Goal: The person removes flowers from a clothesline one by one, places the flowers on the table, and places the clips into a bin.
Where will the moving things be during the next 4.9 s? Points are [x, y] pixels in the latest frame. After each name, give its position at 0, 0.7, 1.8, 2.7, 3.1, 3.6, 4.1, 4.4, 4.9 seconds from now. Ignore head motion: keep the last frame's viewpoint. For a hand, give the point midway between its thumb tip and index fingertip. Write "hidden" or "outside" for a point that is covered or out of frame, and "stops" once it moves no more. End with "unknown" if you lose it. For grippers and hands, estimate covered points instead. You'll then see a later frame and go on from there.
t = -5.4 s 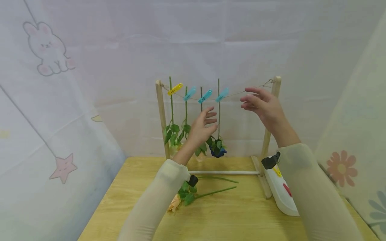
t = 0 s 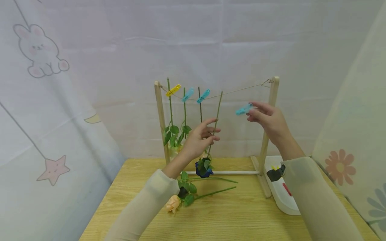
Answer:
blue rose: [205, 164] [198, 168] [187, 180] [168, 175] [170, 178] [167, 181] [167, 183] [166, 185] [167, 188]
light blue clothespin: [244, 110] [252, 120] [266, 134] [281, 147] [287, 153] [291, 158] [294, 159] [295, 161] [298, 164]
left hand: [212, 128] [208, 134] [206, 144] [201, 153] [201, 162] [203, 171] [205, 179] [205, 181] [208, 184]
right hand: [244, 108] [252, 119] [267, 132] [283, 147] [289, 154] [293, 159] [297, 161] [296, 162] [298, 164]

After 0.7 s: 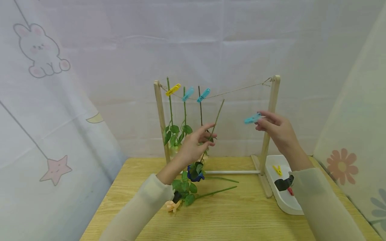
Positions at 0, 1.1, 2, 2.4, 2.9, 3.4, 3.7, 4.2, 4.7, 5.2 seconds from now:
blue rose: [197, 168] [185, 180] [167, 174] [168, 177] [166, 181] [166, 183] [165, 185] [166, 187] [168, 189] [170, 191]
light blue clothespin: [252, 119] [266, 133] [282, 147] [288, 153] [292, 158] [295, 159] [297, 162] [299, 164] [300, 165] [287, 180]
left hand: [208, 133] [206, 144] [201, 153] [201, 162] [203, 171] [205, 179] [206, 181] [208, 184] [210, 187] [208, 189]
right hand: [253, 118] [268, 131] [284, 147] [290, 154] [294, 159] [299, 161] [298, 162] [300, 165] stops

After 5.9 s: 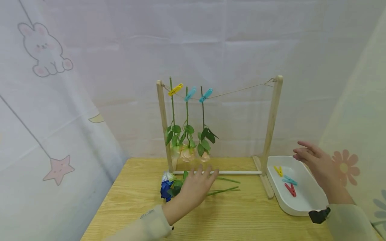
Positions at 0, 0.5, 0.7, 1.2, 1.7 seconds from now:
left hand: [208, 179] [202, 160] [200, 155] [198, 138] [197, 125]
right hand: [292, 147] [278, 132] [276, 128] [268, 119] [254, 110]

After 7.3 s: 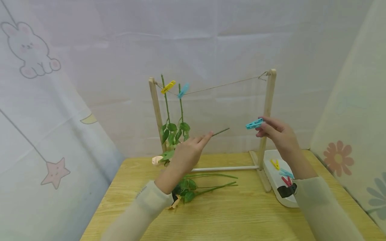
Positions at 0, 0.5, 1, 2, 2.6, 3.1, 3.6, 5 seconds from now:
small peach rose with dark leaves: [171, 154] [171, 158] [178, 160] [182, 169] [182, 171] [183, 174] stops
turquoise clothespin: [255, 125] [270, 134] [283, 144] [297, 152] [297, 159] [274, 177] stops
left hand: [202, 139] [203, 145] [205, 151] [209, 166] [210, 169] [212, 175] [214, 169] [189, 136]
right hand: [254, 122] [270, 133] [285, 144] [298, 153] [299, 160] [293, 159] [279, 147] [256, 118]

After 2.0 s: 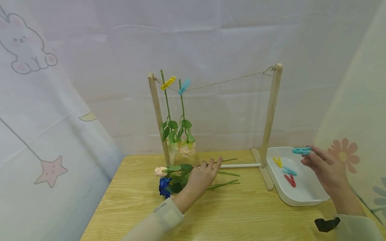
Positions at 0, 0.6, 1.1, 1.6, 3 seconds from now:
turquoise clothespin: [302, 151] [302, 158] [277, 177] stops
left hand: [211, 165] [212, 168] [214, 173] [216, 168] [190, 135]
right hand: [303, 152] [303, 159] [298, 158] [283, 145] [260, 115]

